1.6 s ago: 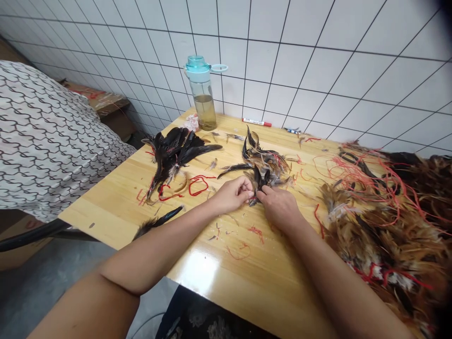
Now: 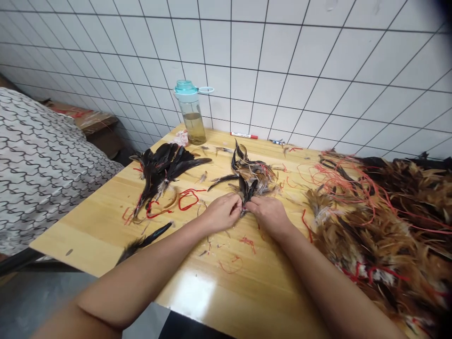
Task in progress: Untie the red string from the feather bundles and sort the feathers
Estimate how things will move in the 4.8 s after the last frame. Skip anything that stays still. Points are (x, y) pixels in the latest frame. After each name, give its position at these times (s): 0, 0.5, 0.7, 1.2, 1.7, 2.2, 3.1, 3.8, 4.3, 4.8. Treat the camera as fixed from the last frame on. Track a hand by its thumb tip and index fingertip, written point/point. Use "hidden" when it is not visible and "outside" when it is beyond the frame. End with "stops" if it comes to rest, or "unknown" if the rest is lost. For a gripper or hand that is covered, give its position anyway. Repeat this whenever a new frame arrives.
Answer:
black and brown feather bundle: (246, 190) (244, 193) (246, 192) (243, 186) (238, 196) (347, 238) (347, 246) (331, 260) (327, 256) (327, 256)
short red string: hidden hidden hidden (245, 203) (253, 221) (254, 213) stops
left hand: (239, 208)/(239, 210) (240, 209)/(239, 212) (240, 208)/(240, 211) (244, 208)/(244, 212) (242, 207)/(247, 202) (243, 210)/(244, 210) stops
right hand: (249, 208)/(250, 210) (250, 209)/(250, 211) (252, 208)/(251, 210) (239, 210)/(247, 215) (254, 211)/(251, 209) (373, 254)/(386, 278) (367, 274)/(371, 282) (350, 263)/(349, 260) (263, 245)/(266, 247) (264, 234)/(260, 235)

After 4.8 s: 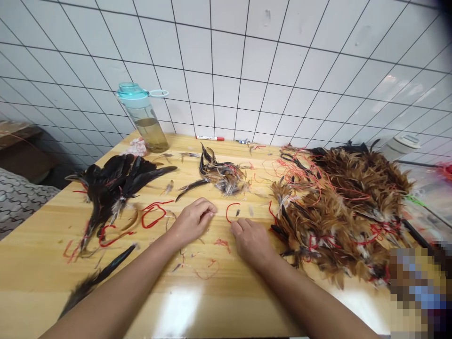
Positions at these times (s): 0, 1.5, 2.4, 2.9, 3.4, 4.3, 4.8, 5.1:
long black feather: (191, 186) (199, 182) (247, 188) (251, 187) (259, 180) (191, 155) (196, 166) (196, 166)
left hand: (211, 213)/(215, 214) (195, 182)/(198, 183) (232, 191)/(234, 189) (243, 204)/(239, 205) (216, 177)/(218, 178) (194, 163)/(191, 171) (226, 187)/(217, 193) (218, 193)/(216, 197)
right hand: (237, 231)/(234, 232) (244, 211)/(243, 213) (247, 206)/(245, 212) (244, 208)/(243, 215) (253, 198)/(254, 207) (243, 190)/(242, 186) (241, 191)/(240, 190) (240, 191)/(238, 193)

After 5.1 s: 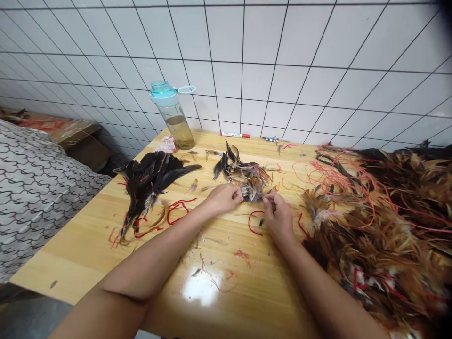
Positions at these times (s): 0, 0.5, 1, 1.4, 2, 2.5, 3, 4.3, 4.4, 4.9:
small bunch of short brown and black feathers: hidden (257, 191) (285, 188) (280, 188) (268, 195) (268, 197) (265, 192) (272, 187) (271, 187) (271, 193)
left hand: (241, 198)/(238, 202) (256, 196)/(250, 196) (253, 190)/(257, 188) (264, 193)/(265, 195) (262, 195)/(257, 196) (264, 191)/(268, 186) (264, 195)/(260, 200) (254, 195)/(249, 197) (258, 190)/(250, 192) (266, 195)/(259, 195)
right hand: (266, 199)/(263, 200) (257, 204)/(253, 202) (279, 190)/(276, 195) (277, 191)/(273, 197) (266, 198)/(263, 202) (263, 199)/(262, 203) (262, 199)/(259, 202) (268, 195)/(268, 200) (268, 195)/(267, 200) (262, 197)/(263, 200)

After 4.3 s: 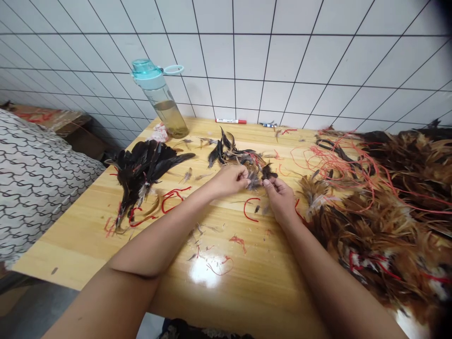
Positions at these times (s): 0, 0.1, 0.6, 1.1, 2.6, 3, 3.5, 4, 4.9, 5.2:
left hand: (249, 182)/(244, 184) (253, 177)/(245, 179) (261, 181)/(255, 182) (256, 182)/(253, 186) (244, 175)/(242, 177) (249, 181)/(247, 183) (256, 174)/(246, 174) (260, 182)/(254, 183) (258, 184)/(257, 191) (262, 187)/(254, 190)

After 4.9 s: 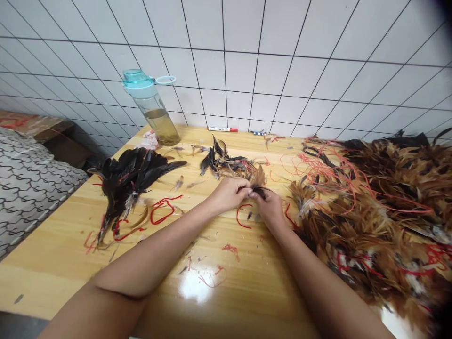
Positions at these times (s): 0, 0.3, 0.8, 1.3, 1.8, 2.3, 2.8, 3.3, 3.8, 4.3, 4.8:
small bunch of short brown and black feathers: (258, 184) (257, 183) (249, 177) (253, 176) (266, 176) (266, 176) (263, 178) (259, 179) (259, 180) (259, 180) (267, 176)
left hand: (250, 190)/(249, 197) (254, 193)/(246, 196) (252, 182)/(241, 185) (254, 187)/(244, 192) (239, 179)/(239, 181) (241, 186)/(242, 190) (251, 185)/(247, 182) (253, 191)/(249, 188) (254, 188)/(246, 187) (243, 179)/(240, 179) (243, 190)/(245, 191)
right hand: (250, 192)/(247, 192) (253, 193)/(249, 195) (249, 192)/(246, 192) (249, 193)/(251, 200) (260, 183)/(256, 188) (260, 184)/(256, 189) (256, 187)/(252, 189) (254, 188)/(252, 190) (251, 190)/(252, 192) (251, 190)/(249, 192) (260, 183)/(257, 189)

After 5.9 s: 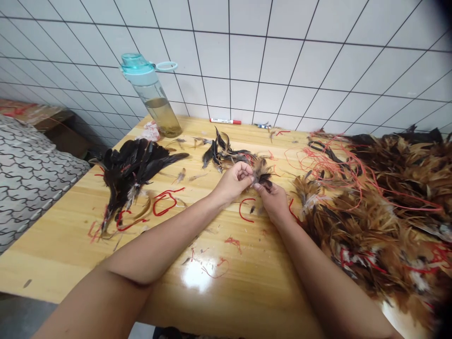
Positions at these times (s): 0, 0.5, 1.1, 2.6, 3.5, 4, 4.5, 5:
small bunch of short brown and black feathers: (263, 175) (263, 174) (257, 175) (294, 162) (270, 171) (281, 165) stops
left hand: (257, 179)/(251, 174) (259, 178)/(252, 174) (257, 188)/(254, 185) (270, 187)/(263, 185) (266, 176)/(257, 175) (247, 167)/(248, 166) (265, 174)/(265, 178) (263, 173)/(265, 177)
right hand: (255, 184)/(255, 187) (254, 184)/(252, 184) (256, 189)/(251, 188) (286, 169)/(277, 176) (261, 180)/(259, 181) (273, 173)/(268, 179) unknown

